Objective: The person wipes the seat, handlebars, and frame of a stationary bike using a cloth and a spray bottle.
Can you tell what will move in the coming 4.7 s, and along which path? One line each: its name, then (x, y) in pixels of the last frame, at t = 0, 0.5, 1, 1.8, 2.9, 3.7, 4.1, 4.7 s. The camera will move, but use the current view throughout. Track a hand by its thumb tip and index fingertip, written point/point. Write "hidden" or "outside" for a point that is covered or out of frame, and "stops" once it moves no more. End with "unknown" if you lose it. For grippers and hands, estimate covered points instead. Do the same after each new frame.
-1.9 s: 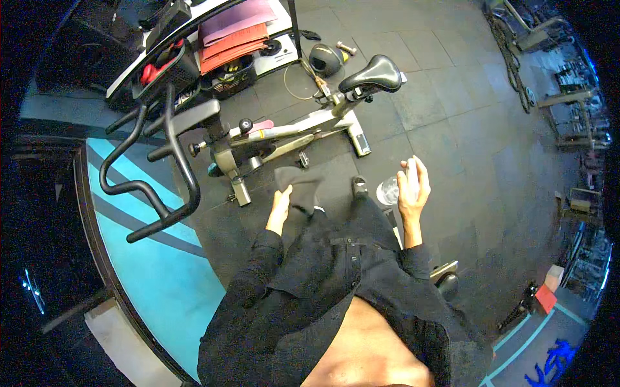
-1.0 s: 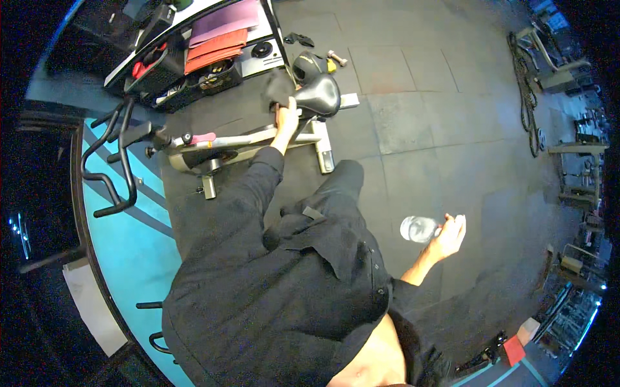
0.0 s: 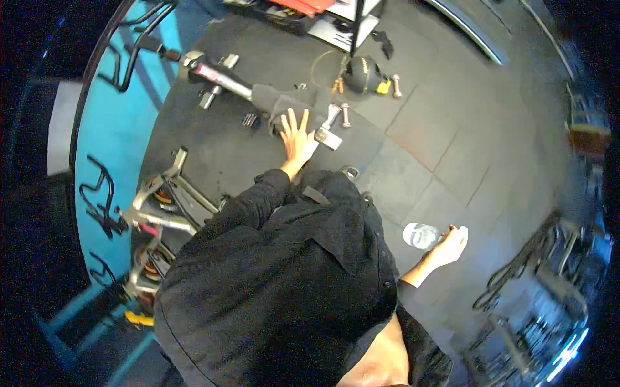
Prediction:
dark gray cloth: (281, 106) (270, 107) (351, 207) (358, 281) (338, 286) (286, 283) (253, 303) (214, 301)
clear spray bottle with white trigger: (426, 236) (460, 188) (477, 169) (408, 220) (262, 251) (202, 270) (196, 276) (163, 252)
left hand: (313, 133)/(306, 111) (305, 107)/(294, 95) (332, 216)/(330, 220) (355, 280)/(347, 281) (343, 286)/(341, 283) (288, 289)/(288, 289) (259, 307)/(259, 308) (204, 286)/(209, 295)
right hand: (459, 230)/(462, 228) (486, 164)/(487, 158) (478, 146)/(477, 135) (394, 215)/(388, 198) (246, 246)/(234, 232) (195, 276)/(189, 271) (200, 290)/(194, 289) (167, 266)/(166, 268)

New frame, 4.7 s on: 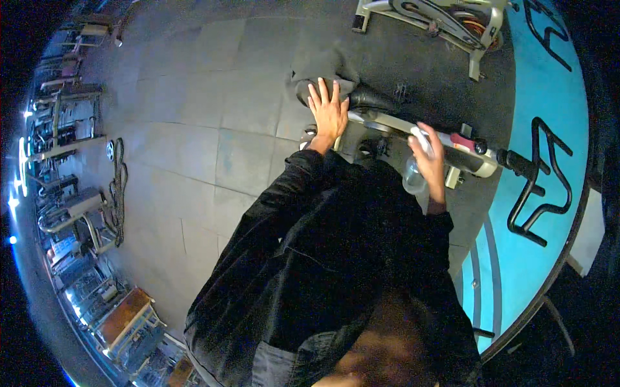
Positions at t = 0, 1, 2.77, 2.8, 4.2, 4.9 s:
dark gray cloth: (322, 77) (326, 76) (338, 71) (326, 72) (377, 100) (327, 101)
clear spray bottle with white trigger: (417, 169) (433, 182) (439, 190) stops
left hand: (347, 99)/(335, 82) (347, 74)/(339, 58) (349, 81)/(347, 66) (345, 73)/(341, 61) (393, 139)/(401, 121) (361, 105)/(338, 95)
right hand: (410, 139)/(418, 125) (436, 153)/(440, 142) (447, 166)/(453, 156) (446, 166)/(452, 155) (450, 159)/(455, 148) (446, 160)/(450, 149)

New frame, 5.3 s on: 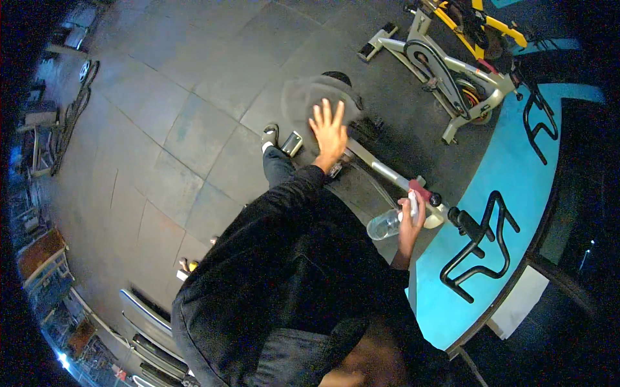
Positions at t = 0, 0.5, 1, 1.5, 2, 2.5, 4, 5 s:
dark gray cloth: (316, 101) (352, 122) (308, 142) (257, 137) (341, 77) (355, 92) (260, 104) (330, 119)
clear spray bottle with white trigger: (389, 222) (391, 238) (380, 216) (350, 224) (313, 204) (316, 171) (314, 174) (309, 175)
left hand: (341, 125)/(341, 103) (383, 161)/(387, 142) (269, 126)/(279, 128) (252, 126)/(254, 128) (329, 116)/(349, 103) (350, 108)/(356, 94) (223, 116)/(234, 96) (349, 131)/(359, 127)
right hand: (408, 200)/(414, 190) (414, 219)/(421, 212) (396, 195)/(404, 186) (363, 204)/(377, 199) (329, 191)/(341, 189) (323, 159)/(332, 156) (322, 162)/(334, 157) (320, 165)/(328, 162)

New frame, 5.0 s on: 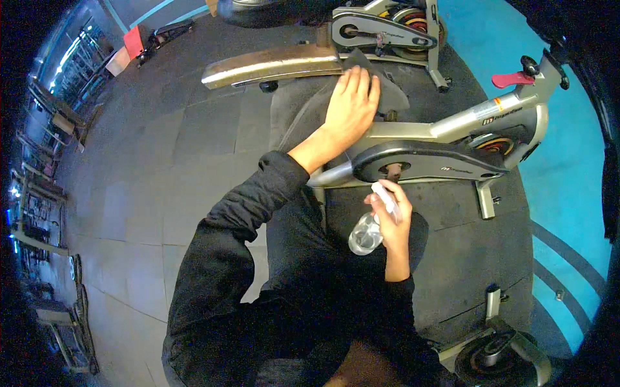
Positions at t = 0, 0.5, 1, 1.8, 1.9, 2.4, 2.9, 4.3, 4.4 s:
dark gray cloth: (325, 106) (323, 106) (335, 110) (360, 150) (359, 126) (350, 124) (327, 129) (346, 116) (340, 123)
clear spray bottle with white trigger: (370, 227) (366, 231) (354, 240) (354, 245) (358, 249) (362, 250) (360, 248) (370, 251) (368, 250)
left hand: (366, 98)/(372, 74) (373, 101)/(373, 81) (376, 119)/(383, 101) (358, 151)/(360, 127) (362, 129)/(348, 101) (362, 133)/(332, 107) (360, 125)/(317, 103) (361, 104)/(308, 83) (361, 112)/(311, 93)
right hand: (373, 197)/(379, 183) (369, 202)/(374, 190) (353, 212)/(359, 200) (356, 219)/(362, 207) (360, 222)/(365, 212) (367, 224)/(373, 213) (366, 222)/(372, 211) (381, 224)/(386, 214) (379, 225)/(383, 215)

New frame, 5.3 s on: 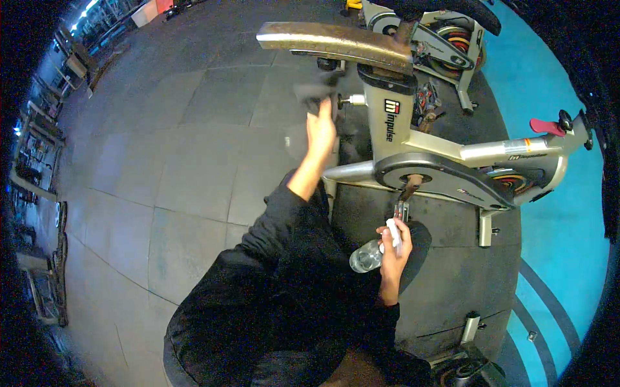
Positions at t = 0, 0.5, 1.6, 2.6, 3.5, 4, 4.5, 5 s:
dark gray cloth: (312, 108) (325, 106) (340, 84) (344, 90) (258, 113) (295, 92) (324, 85) (330, 89)
clear spray bottle with white trigger: (371, 253) (375, 255) (376, 255) (366, 250) (336, 142) (338, 156) (351, 202) (355, 211)
left hand: (325, 99)/(325, 94) (336, 109)/(331, 100) (333, 65)/(334, 55) (348, 60)/(345, 50) (264, 102)/(267, 94) (294, 87)/(300, 81) (336, 63)/(339, 55) (341, 63)/(344, 53)
right hand: (387, 229)/(393, 220) (394, 231)/(401, 221) (395, 233)/(402, 223) (376, 226)/(383, 216) (337, 88)/(349, 74) (338, 99)/(352, 81) (365, 162)/(375, 148) (371, 174)/(377, 163)

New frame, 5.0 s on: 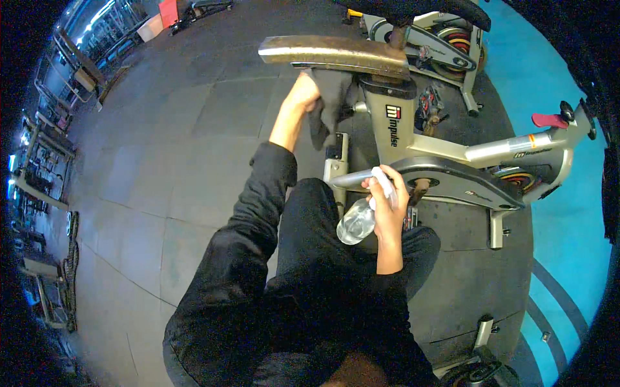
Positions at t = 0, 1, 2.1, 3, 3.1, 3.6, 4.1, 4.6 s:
dark gray cloth: (329, 99) (333, 94) (277, 113) (384, 171) (370, 183) hidden hidden hidden
clear spray bottle with white trigger: (360, 217) (355, 241) (369, 247) (382, 251) (380, 249) (382, 232) (379, 227) (369, 239)
left hand: (338, 72)/(341, 62) (328, 67)/(327, 57) (305, 104)/(300, 97) (396, 188)/(416, 161) (377, 194)/(388, 170) (361, 255)/(379, 213) (381, 247)/(379, 214) (369, 266)/(376, 225)
right hand: (374, 179)/(380, 168) (360, 211)/(366, 199) (380, 216)/(386, 207) (402, 228)/(408, 221) (396, 226)/(403, 217) (393, 210)/(403, 197) (388, 208)/(405, 198) (357, 276)/(385, 227)

